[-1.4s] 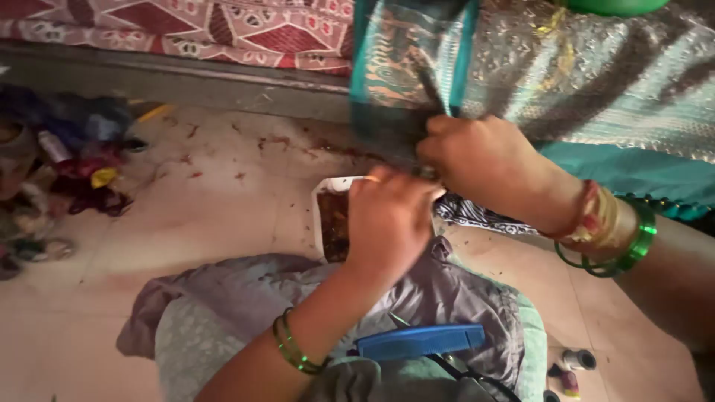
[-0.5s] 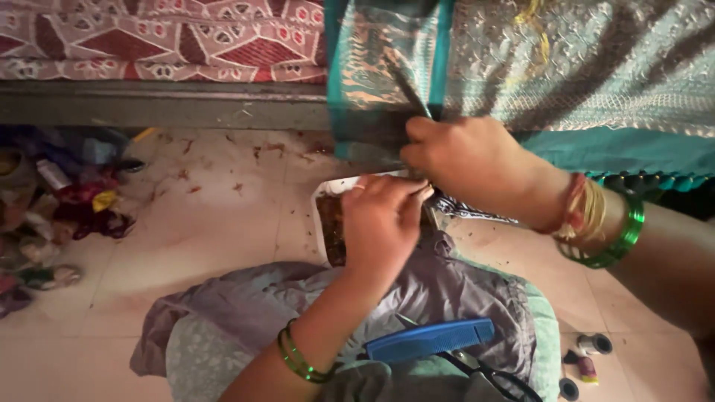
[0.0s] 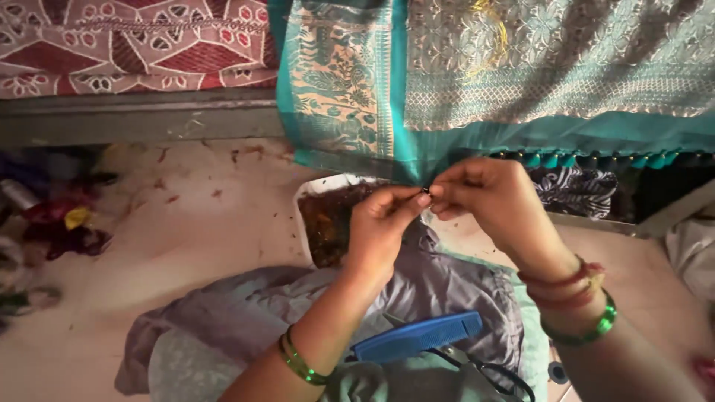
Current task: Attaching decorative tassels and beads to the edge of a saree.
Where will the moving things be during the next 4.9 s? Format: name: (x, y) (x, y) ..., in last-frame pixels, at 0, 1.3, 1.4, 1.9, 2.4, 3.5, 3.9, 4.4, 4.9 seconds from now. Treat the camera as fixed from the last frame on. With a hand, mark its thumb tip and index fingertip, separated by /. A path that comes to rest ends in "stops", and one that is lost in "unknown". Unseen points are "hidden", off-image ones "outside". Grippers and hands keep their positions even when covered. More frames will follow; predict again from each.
teal saree with gold border: (480, 80) (478, 87) (480, 85) (483, 85) (472, 84) (478, 89) (477, 86) (466, 84) (471, 84)
needle with dark tassel thread: hidden hidden hidden hidden (422, 233) (418, 229) (415, 228) (411, 226) (408, 224)
left hand: (425, 200)/(423, 194) (427, 205)/(422, 198) (427, 206)/(428, 198) (417, 198)/(409, 201) (419, 200)/(416, 199) (412, 194)/(426, 171) (401, 181)/(397, 182) (419, 180)/(420, 177) (410, 187)/(409, 187)
right hand: (441, 187)/(435, 185) (464, 213)/(444, 202) (466, 200)/(443, 182) (432, 202)/(418, 184) (441, 190)/(448, 189) (438, 202)/(438, 194) (459, 193)/(434, 181) (441, 206)/(437, 198) (423, 184)/(432, 172)

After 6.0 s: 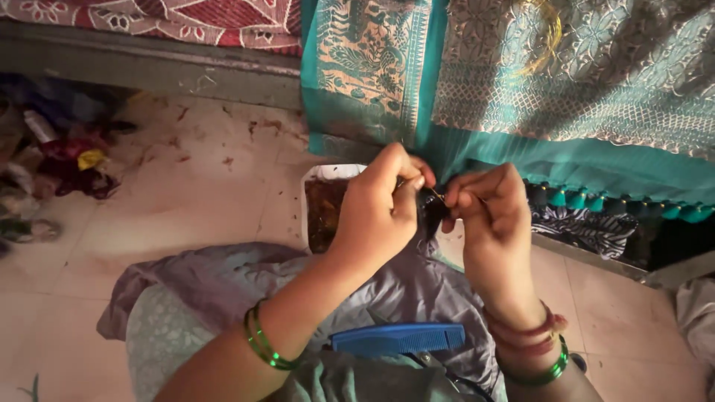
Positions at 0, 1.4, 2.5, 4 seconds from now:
teal saree with gold border: (505, 92) (520, 53) (517, 62) (503, 59)
black-handled scissors: (436, 369) (486, 363) (555, 270) (417, 349)
needle with dark tassel thread: (431, 218) (426, 188) (413, 177) (391, 207)
left hand: (416, 177)/(412, 176) (419, 174)/(413, 182) (432, 155)/(432, 161) (374, 181)/(389, 182)
right hand: (461, 191)/(469, 192) (526, 390)/(509, 351) (559, 325)/(586, 300) (458, 316)/(441, 302)

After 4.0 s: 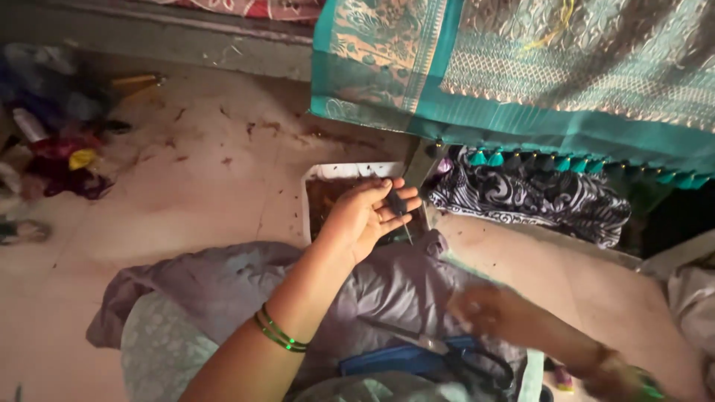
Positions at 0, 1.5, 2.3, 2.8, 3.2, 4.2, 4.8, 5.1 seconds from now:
teal saree with gold border: (514, 67) (530, 78) (531, 82) (538, 87) (533, 81) (527, 91) (539, 96) (564, 98)
needle with dark tassel thread: (400, 210) (438, 191) (450, 164) (447, 165) (471, 159) (441, 193) (437, 206) (435, 211)
left hand: (384, 184)/(399, 185) (429, 181)/(434, 184) (432, 174)/(425, 206) (438, 173)/(435, 199) (439, 169)/(448, 179) (428, 189)/(438, 190) (437, 185)/(434, 187) (434, 189)/(431, 181)
right hand: (467, 318)/(449, 305) (451, 191)/(443, 195) (446, 201)/(452, 194) (459, 174)/(466, 167) (505, 143)/(502, 146) (469, 177)/(446, 182) (454, 188)/(440, 182) (447, 194)/(438, 206)

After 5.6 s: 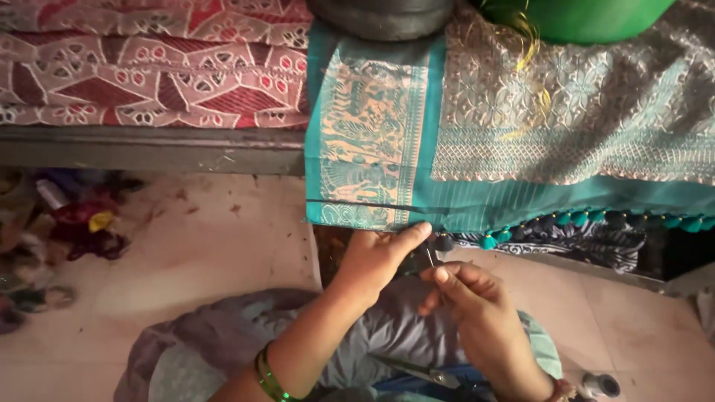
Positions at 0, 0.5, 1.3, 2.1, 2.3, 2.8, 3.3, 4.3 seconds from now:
teal saree with gold border: (505, 136) (510, 135) (508, 126) (539, 121) (532, 122) (520, 113) (507, 122) (487, 137)
needle with dark tassel thread: (430, 256) (437, 267) (427, 227) hidden hidden hidden hidden hidden
gold thread strand: hidden hidden hidden (541, 97) (541, 97) (516, 80) (451, 200) hidden
left hand: (423, 229)/(424, 218) (420, 242)/(425, 234) (415, 223)/(416, 220) (427, 233)/(429, 237) (426, 231)/(427, 246) (419, 222)/(422, 225) (423, 232)/(427, 238) (419, 235)/(427, 240)
right hand: (445, 275)/(426, 277) (448, 294)/(433, 298) (435, 226)/(425, 235) (439, 237)/(425, 238) (430, 241)/(415, 253) (501, 85)/(519, 78) (438, 276)/(437, 267) (427, 278)/(408, 235)

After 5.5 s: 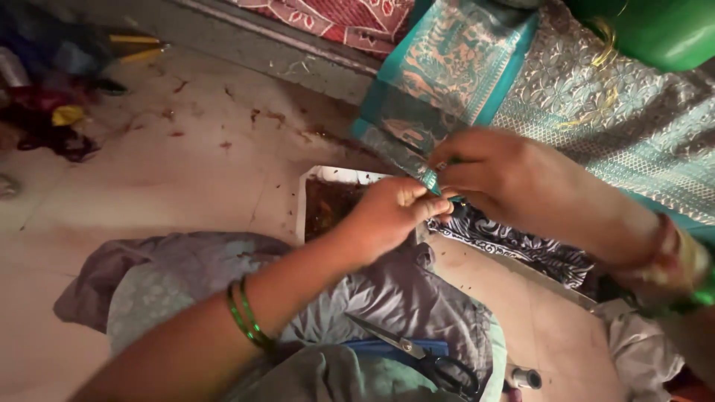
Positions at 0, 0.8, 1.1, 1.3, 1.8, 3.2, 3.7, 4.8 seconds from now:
teal saree with gold border: (553, 117) (560, 112) (558, 114) (562, 115) (572, 114) (556, 107) (544, 106) (554, 97)
gold thread strand: hidden hidden hidden hidden hidden hidden (429, 193) (447, 197)
left hand: (444, 206)/(448, 206) (441, 198)/(444, 199) (439, 197)/(442, 197) (441, 197)/(443, 197) (440, 199)/(436, 189) (435, 194)/(436, 192) (428, 177)/(422, 182) (445, 194)/(447, 184)
right hand: (457, 188)/(443, 176) (464, 202)/(461, 188) (471, 208)/(469, 199) (470, 208)/(470, 197) (450, 170)/(438, 164) (459, 188)/(460, 179) (447, 183)/(442, 187) (468, 196)/(467, 187)

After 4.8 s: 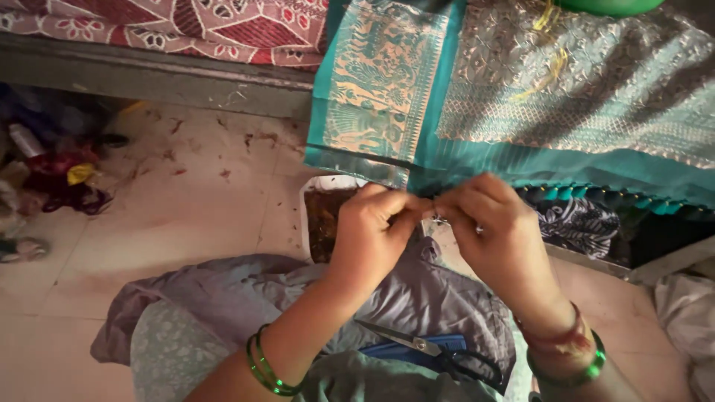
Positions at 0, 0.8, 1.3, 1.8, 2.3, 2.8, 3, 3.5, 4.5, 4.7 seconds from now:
left hand: (423, 212)/(422, 202) (407, 205)/(400, 204) (421, 218)/(420, 215) (419, 216)/(421, 210) (409, 208)/(408, 208) (418, 213)/(414, 211) (418, 225)/(413, 220) (430, 241)/(424, 228) (406, 200)/(394, 203) (407, 201)/(405, 207)
right hand: (445, 211)/(442, 203) (424, 200)/(418, 191) (435, 210)/(438, 202) (439, 219)/(438, 209) (424, 204)/(429, 181) (438, 208)/(434, 196) (438, 202)/(439, 194) (432, 225)/(430, 222) (457, 221)/(431, 210) (461, 217)/(441, 204)

